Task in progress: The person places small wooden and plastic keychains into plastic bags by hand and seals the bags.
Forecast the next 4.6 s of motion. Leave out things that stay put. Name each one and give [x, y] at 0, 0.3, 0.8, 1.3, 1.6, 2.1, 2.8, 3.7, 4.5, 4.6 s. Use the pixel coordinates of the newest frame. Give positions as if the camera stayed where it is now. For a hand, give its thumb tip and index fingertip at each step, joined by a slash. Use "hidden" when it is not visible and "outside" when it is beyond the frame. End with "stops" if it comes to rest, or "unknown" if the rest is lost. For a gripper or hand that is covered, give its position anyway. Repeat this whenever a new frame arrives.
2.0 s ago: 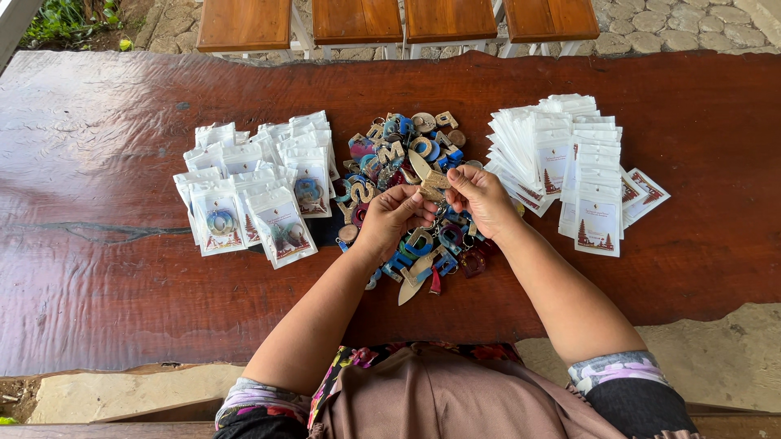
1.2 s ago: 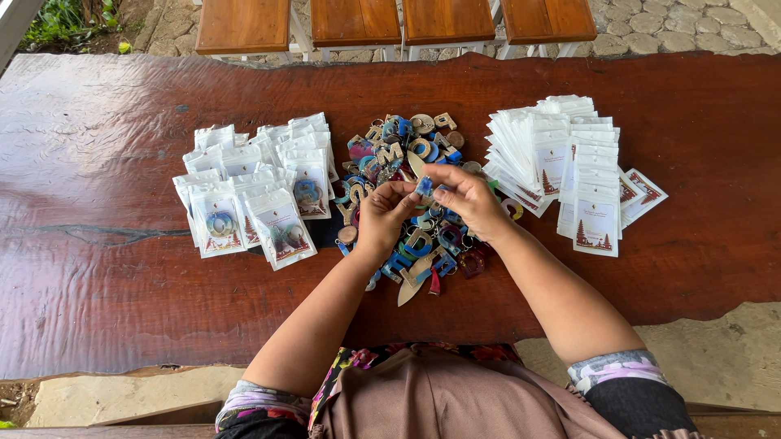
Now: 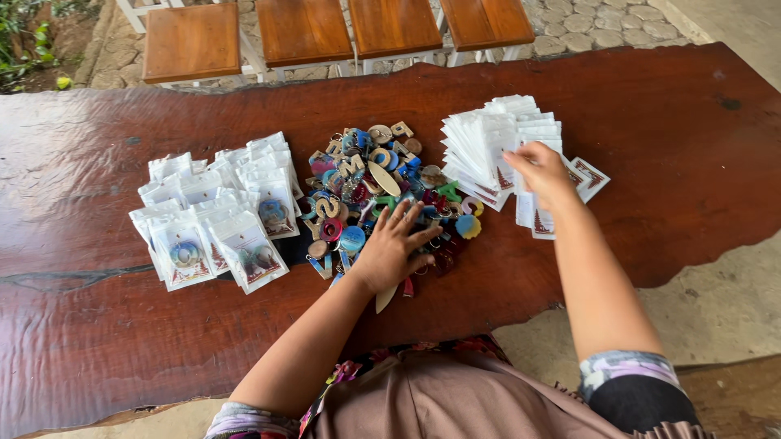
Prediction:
wood and blue resin keychain: hidden hidden hidden [563, 194] [566, 187] hidden hidden [431, 214] [436, 212] [432, 207]
white printed plastic zip bag: [544, 217] [551, 212] [538, 192] [543, 192] [535, 189] [392, 216] [388, 228] [391, 240] [382, 239] [383, 239]
left hand: [440, 264]/[443, 227] [433, 238]/[435, 219] [405, 270]/[409, 231] [407, 281]/[411, 241] [420, 254]/[417, 225] [364, 213]/[382, 202] [362, 214]/[398, 214] [390, 230]/[401, 225] [383, 218]/[397, 218] [382, 217]/[397, 217]
right hand: [505, 154]/[511, 155] [542, 208]/[577, 199] [543, 198]/[562, 187] [557, 187]/[561, 174] [550, 180]/[557, 175] [407, 207]/[407, 205] [402, 221]/[411, 206] [413, 219]/[413, 213] [434, 192]/[421, 195] [440, 190]/[423, 188]

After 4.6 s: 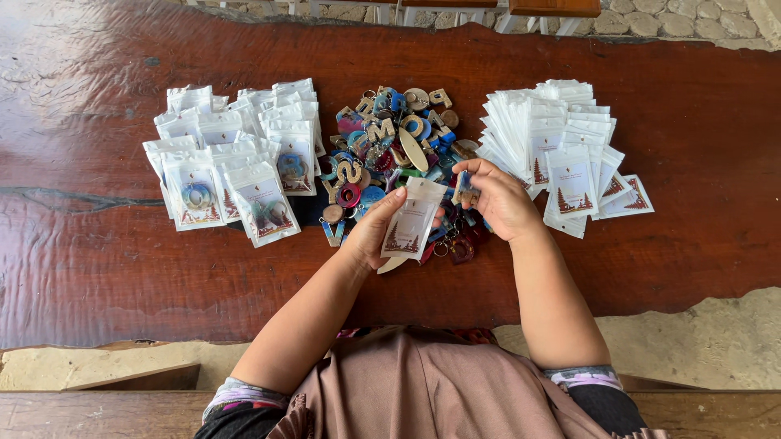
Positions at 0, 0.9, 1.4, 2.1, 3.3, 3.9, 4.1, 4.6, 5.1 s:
wood and blue resin keychain: [463, 188] [448, 187] [445, 188] [449, 189] [443, 201] [443, 196] [440, 198] [443, 203] [439, 206]
white printed plastic zip bag: [412, 219] [420, 231] [418, 228] [419, 227] [422, 233] [421, 237] [419, 234] [421, 233] [425, 234]
left hand: [409, 190]/[423, 192] [425, 205]/[437, 205] [423, 204]/[434, 203] [423, 206]/[433, 200] [433, 210]/[444, 202] [428, 209]/[441, 214] [427, 206]/[440, 209] [429, 209]/[438, 203] [432, 211]/[444, 205]
right hand: [475, 172]/[456, 166] [453, 189]/[455, 171] [452, 190]/[455, 172] [457, 187]/[461, 171] [457, 197]/[451, 188] [452, 195]/[450, 180] [449, 198]/[447, 181] [452, 203]/[454, 188] [449, 206]/[447, 196]

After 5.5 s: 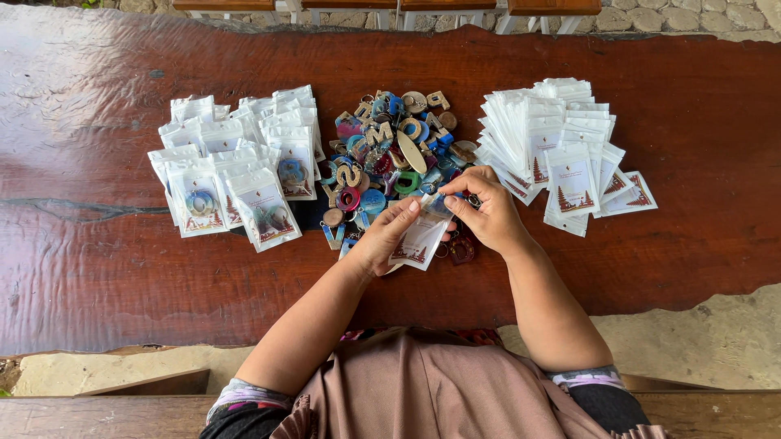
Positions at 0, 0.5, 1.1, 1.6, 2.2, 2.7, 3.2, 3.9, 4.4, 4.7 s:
wood and blue resin keychain: [436, 206] [437, 212] [441, 213] [440, 212] [439, 214] [430, 203] [427, 210] [423, 233] [427, 232] [425, 225]
white printed plastic zip bag: [420, 237] [421, 239] [425, 238] [424, 233] [421, 238] [417, 224] [418, 227] [421, 232] [430, 224] [427, 215]
left hand: [423, 203]/[439, 204] [429, 207]/[446, 212] [430, 213]/[449, 212] [433, 227]/[446, 209] [425, 219]/[445, 206] [410, 203]/[423, 190] [408, 205]/[418, 194] [418, 213]/[434, 203] [417, 205]/[435, 201] [414, 197]/[433, 200]
right hand: [446, 200]/[445, 192] [448, 204]/[444, 200] [451, 208]/[446, 205] [450, 205]/[447, 198] [443, 209]/[443, 203] [446, 204]/[451, 193] [443, 211]/[445, 204] [441, 223]/[439, 226] [438, 218]/[434, 213] [437, 203]/[441, 190]

